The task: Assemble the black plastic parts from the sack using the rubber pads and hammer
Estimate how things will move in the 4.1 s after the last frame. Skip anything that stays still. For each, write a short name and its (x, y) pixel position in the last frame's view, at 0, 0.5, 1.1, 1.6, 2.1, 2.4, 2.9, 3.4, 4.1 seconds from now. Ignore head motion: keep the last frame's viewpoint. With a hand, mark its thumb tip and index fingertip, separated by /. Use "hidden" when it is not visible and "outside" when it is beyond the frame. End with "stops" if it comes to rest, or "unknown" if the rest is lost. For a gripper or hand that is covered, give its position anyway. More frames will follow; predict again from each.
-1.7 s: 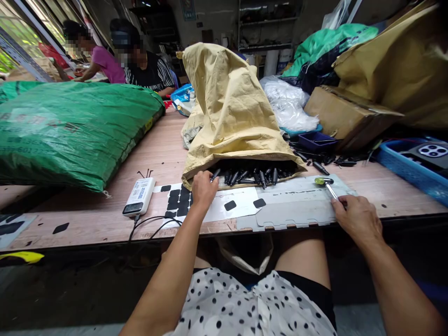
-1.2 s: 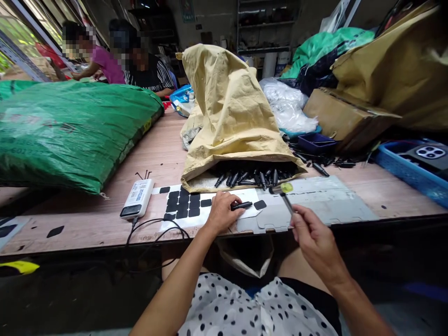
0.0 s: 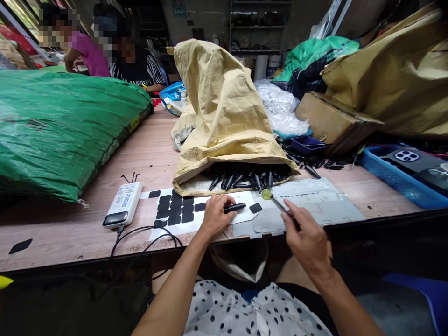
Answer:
hammer with yellow-green tip and black handle: (290, 217) (325, 208) (323, 207) (321, 207) (322, 208) (323, 208) (310, 209) (268, 227) (324, 212)
black plastic part: (214, 183) (214, 183) (214, 183) (214, 183) (214, 181) (232, 199) (239, 207) stops
left hand: (234, 211)/(235, 206) (236, 211)/(236, 205) (242, 213)/(244, 215) (243, 264)/(241, 256) (216, 183)/(212, 183) (231, 201)/(229, 197) (241, 211)/(239, 206) (241, 210)/(241, 204) (237, 210)/(237, 205)
right hand: (286, 215)/(284, 200) (317, 200)/(317, 196) (308, 196)/(313, 190) (309, 196)/(313, 190) (308, 196)/(313, 190) (308, 196)/(313, 189) (303, 200)/(298, 190) (264, 219)/(250, 204) (311, 200)/(309, 193)

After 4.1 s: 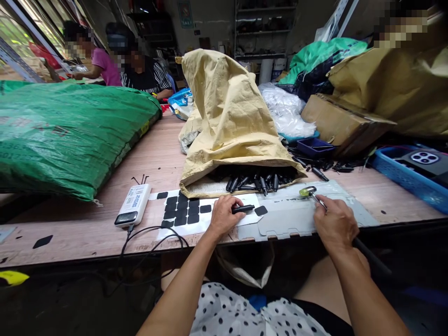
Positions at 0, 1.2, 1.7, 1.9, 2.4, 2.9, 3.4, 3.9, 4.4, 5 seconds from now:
black plastic part: (243, 208) (244, 210) (244, 211) (246, 210) (251, 219) hidden hidden hidden hidden hidden
black plastic part: hidden hidden hidden hidden hidden hidden (213, 180) (242, 208) stops
left hand: (243, 213)/(243, 207) (246, 213)/(247, 209) (244, 213)/(246, 209) (245, 213)/(247, 208) (254, 229)/(254, 222) (260, 270)/(254, 269) (215, 182)/(214, 178) (244, 212)/(244, 207) stops
right hand: (319, 203)/(317, 196) (250, 213)/(253, 212) (249, 213)/(252, 215) (252, 216)/(252, 212) (269, 211)/(264, 202) (270, 211)/(265, 203) (265, 211)/(261, 206) (266, 210)/(262, 205) (264, 211)/(260, 202) (327, 201)/(328, 200)

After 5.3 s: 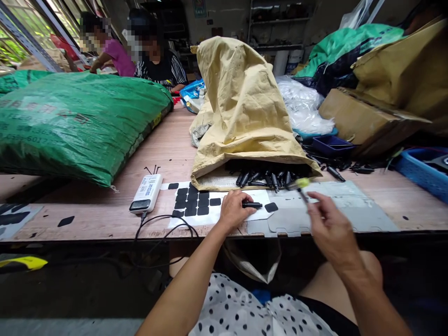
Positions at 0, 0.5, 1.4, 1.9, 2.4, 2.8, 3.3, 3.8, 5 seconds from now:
hammer with yellow-green tip and black handle: (314, 213) (285, 227) (356, 220) stops
left hand: (255, 209)/(253, 203) (255, 209)/(253, 203) (253, 202)/(254, 203) (254, 201)/(253, 207) (253, 202)/(255, 200) (253, 205)/(255, 203) (251, 204)/(254, 203) (253, 204)/(255, 202) (239, 175)/(240, 176)
right hand: (312, 206)/(309, 194) (278, 219)/(265, 203) (304, 205)/(303, 193) (258, 205)/(261, 208) (259, 205)/(260, 209) (256, 208)/(263, 211) (257, 205)/(263, 212) (262, 209)/(262, 206) (274, 206)/(268, 199)

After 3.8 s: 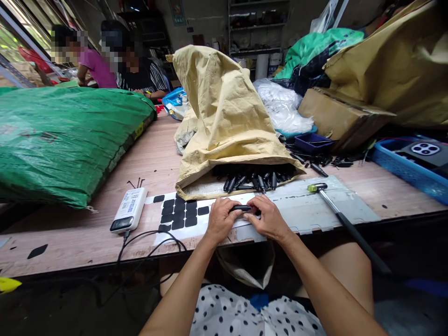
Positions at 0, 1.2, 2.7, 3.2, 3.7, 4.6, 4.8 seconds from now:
hammer with yellow-green tip and black handle: (339, 216) (339, 216) (338, 214) (293, 217) (278, 233) (346, 214) (346, 214)
black plastic part: hidden (223, 183) (237, 214) (238, 213) stops
left hand: (240, 210)/(243, 207) (226, 181)/(227, 182) (239, 219)/(239, 212) (241, 218)/(239, 212) (241, 218)/(240, 213) (238, 209)/(240, 213) (238, 209)/(239, 217)
right hand: (249, 214)/(249, 211) (260, 210)/(254, 203) (331, 197)/(332, 203) (285, 212)/(283, 201) (263, 220)/(253, 205) (293, 201)/(289, 190) (250, 216)/(248, 205)

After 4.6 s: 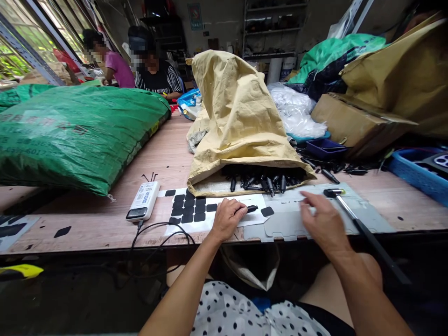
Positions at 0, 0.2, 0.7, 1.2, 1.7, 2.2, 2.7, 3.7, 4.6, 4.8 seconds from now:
hammer with yellow-green tip and black handle: (356, 222) (356, 222) (356, 222) (356, 222) (356, 222) (356, 222) (356, 222) (343, 214) (295, 227) (342, 216)
black plastic part: (247, 209) (248, 211) (249, 212) (248, 212) (252, 219) hidden hidden hidden hidden hidden
black plastic part: (233, 184) (233, 184) (233, 184) (233, 184) (233, 184) (233, 184) (233, 191) (248, 209) stops
left hand: (246, 208)/(247, 212) (246, 208)/(246, 216) (249, 214)/(250, 212) (247, 212)/(248, 211) (254, 223)/(254, 220) (272, 285)/(266, 265) (231, 194)/(235, 192) (250, 214)/(248, 208) stops
right hand: (302, 204)/(298, 193) (257, 215)/(256, 205) (254, 215)/(255, 217) (253, 214)/(253, 216) (271, 214)/(265, 206) (274, 211)/(271, 205) (274, 208)/(270, 205) (332, 205)/(338, 204) (287, 222)/(273, 204) (333, 213)/(328, 193)

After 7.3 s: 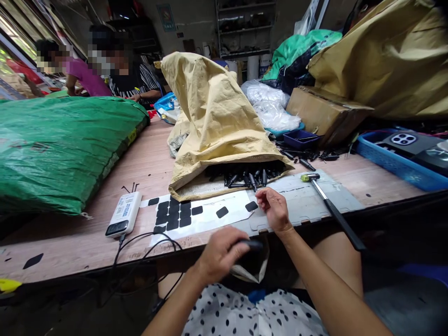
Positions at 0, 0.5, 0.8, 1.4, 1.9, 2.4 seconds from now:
black plastic part: hidden hidden hidden (231, 178) (235, 207) (233, 207)
left hand: (247, 245)/(250, 243) (246, 279)/(241, 281) (250, 276)/(247, 278) (232, 181)/(228, 181) (237, 212)/(235, 206) (235, 211)/(234, 205)
right hand: (268, 191)/(257, 197) (264, 192)/(256, 199) (264, 193)/(256, 199) (266, 190)/(259, 197) (303, 189)/(312, 180) unknown

